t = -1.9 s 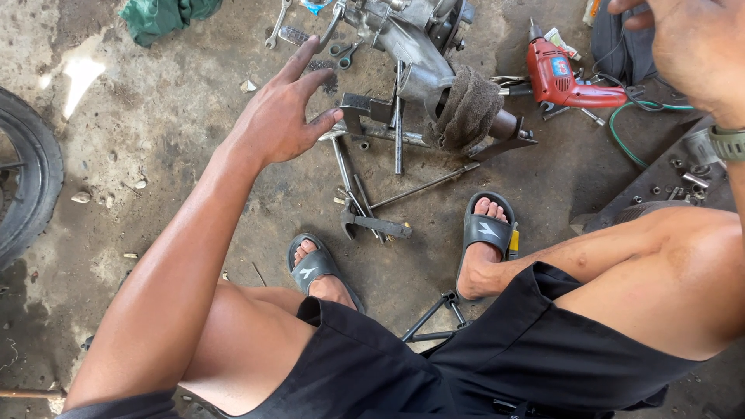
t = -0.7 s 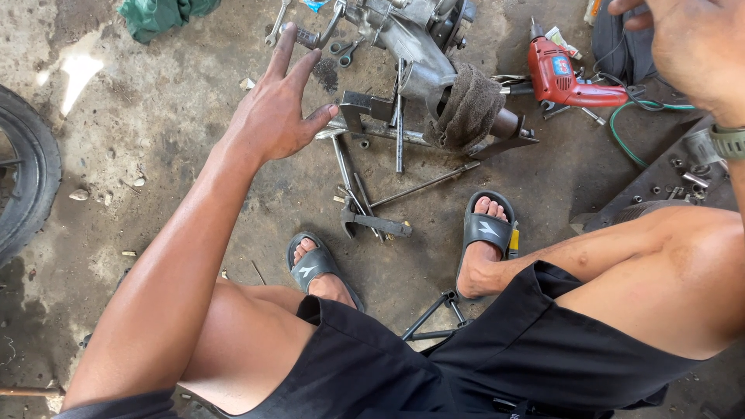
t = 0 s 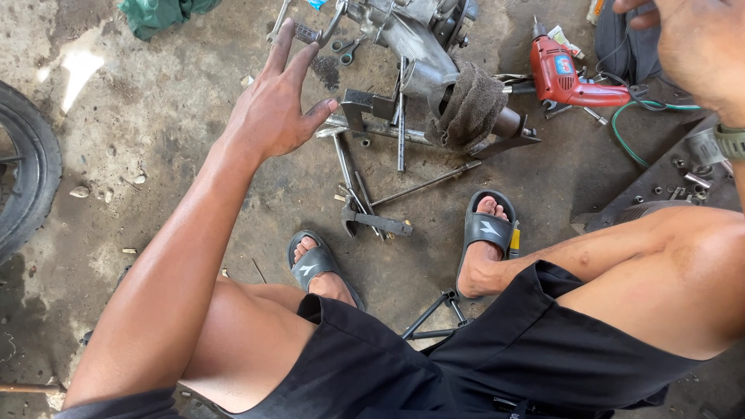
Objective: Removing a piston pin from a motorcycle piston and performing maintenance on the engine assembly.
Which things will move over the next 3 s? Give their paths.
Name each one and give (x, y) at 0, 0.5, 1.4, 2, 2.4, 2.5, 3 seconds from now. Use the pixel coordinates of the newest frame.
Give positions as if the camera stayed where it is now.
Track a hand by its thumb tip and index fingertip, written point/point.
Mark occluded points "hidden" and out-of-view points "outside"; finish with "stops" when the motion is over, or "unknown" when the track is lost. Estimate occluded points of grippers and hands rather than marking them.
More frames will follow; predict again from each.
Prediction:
right hand: outside/(619, 5) outside/(621, 6) outside outside/(620, 2) outside outside (527, 35)/(531, 26)

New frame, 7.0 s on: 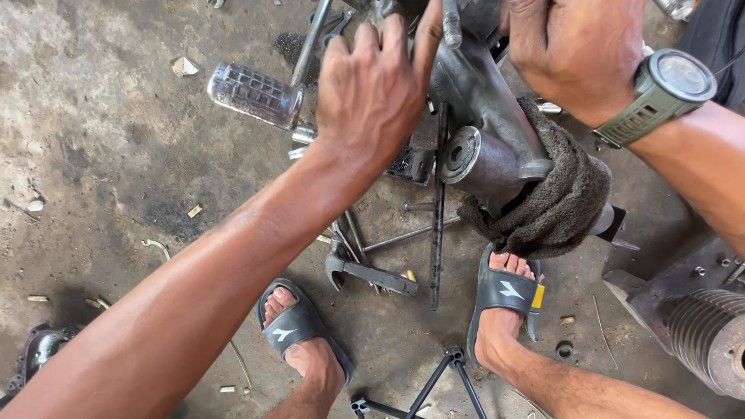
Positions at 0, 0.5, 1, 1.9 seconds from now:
left hand: (404, 47)/outside (410, 54)/(435, 1) (417, 54)/outside (402, 54)/outside

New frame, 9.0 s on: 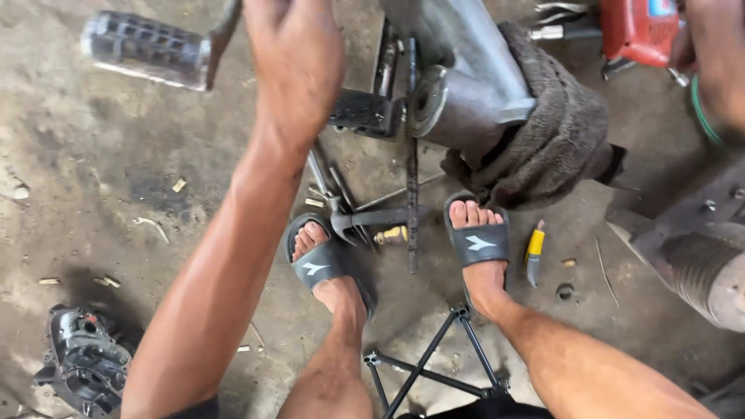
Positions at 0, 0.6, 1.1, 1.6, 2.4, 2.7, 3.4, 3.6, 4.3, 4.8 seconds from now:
yellow and black utility knife: (534, 250) (534, 250) (671, 199) (597, 40) (502, 4) outside outside outside outside outside
left hand: outside/(285, 8) outside outside (307, 10)/(353, 7) outside outside outside outside outside outside
right hand: (476, 206)/(477, 192) (522, 249)/(545, 253) (660, 199)/(655, 193) (584, 81)/(614, 5) (505, 41)/outside outside outside outside outside outside

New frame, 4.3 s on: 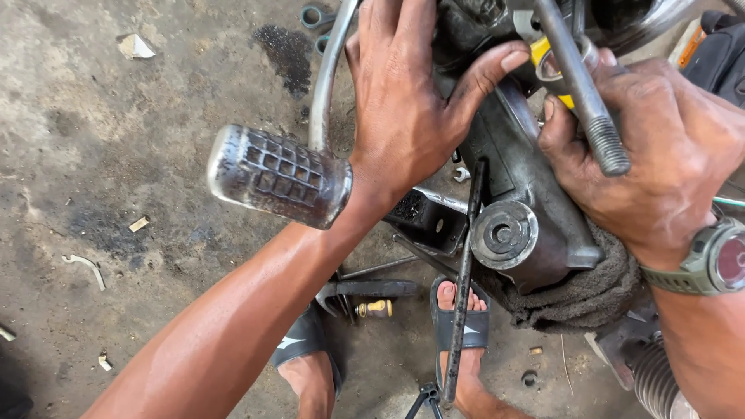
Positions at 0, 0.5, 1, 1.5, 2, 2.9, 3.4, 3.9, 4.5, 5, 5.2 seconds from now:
yellow and black utility knife: (566, 98) (569, 103) (570, 101) (573, 101) (573, 98) (577, 99) (581, 95) (579, 96) (584, 102) (579, 95) (566, 68)
metal connecting rod: (559, 68) (559, 68) (559, 68) (559, 68) (559, 68) (559, 68) (559, 68) (559, 68) (559, 68) (572, 58) (596, 49)
left hand: (519, 48)/outside (521, 53)/outside (523, 52)/outside (528, 55)/outside (530, 55)/outside (532, 52)/outside (535, 48)/outside (498, 53)/outside (499, 10)/outside (555, 93)/outside (573, 96)/outside
right hand: (555, 95)/(595, 85) (552, 100)/(596, 86) (550, 101)/(595, 81) (558, 101)/(604, 85) (561, 99)/(608, 85) (567, 90)/(613, 84) (566, 86)/(618, 85) (570, 95)/(620, 83) (574, 103)/(620, 88) (559, 93)/(598, 72) (565, 90)/(622, 104)

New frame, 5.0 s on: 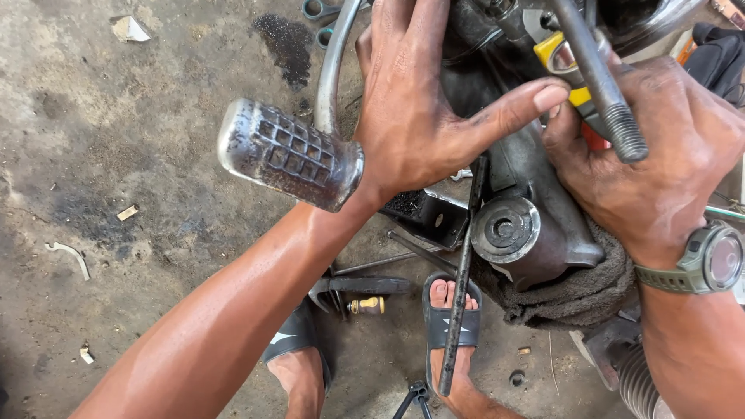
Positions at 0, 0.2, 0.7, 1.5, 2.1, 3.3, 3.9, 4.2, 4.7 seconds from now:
yellow and black utility knife: (579, 95) (566, 68) (563, 70) (557, 62) (563, 54) (564, 52) (579, 47) (576, 45) (590, 41)
metal connecting rod: (576, 56) (599, 47) (625, 41) (646, 24) (656, 32) (655, 29) hidden hidden hidden
left hand: (557, 91)/outside (574, 94)/outside (581, 90)/outside (617, 89)/outside (619, 92)/outside (630, 91)/outside (626, 86)/outside (620, 89)/outside (629, 86)/outside
right hand: (560, 93)/(598, 73) (565, 89)/(619, 106) (573, 93)/(602, 75) (560, 88)/(608, 73) (582, 82)/(617, 67) (590, 70)/(637, 90) (591, 63)/(643, 83) (587, 70)/(639, 86) (603, 57)/(648, 90)

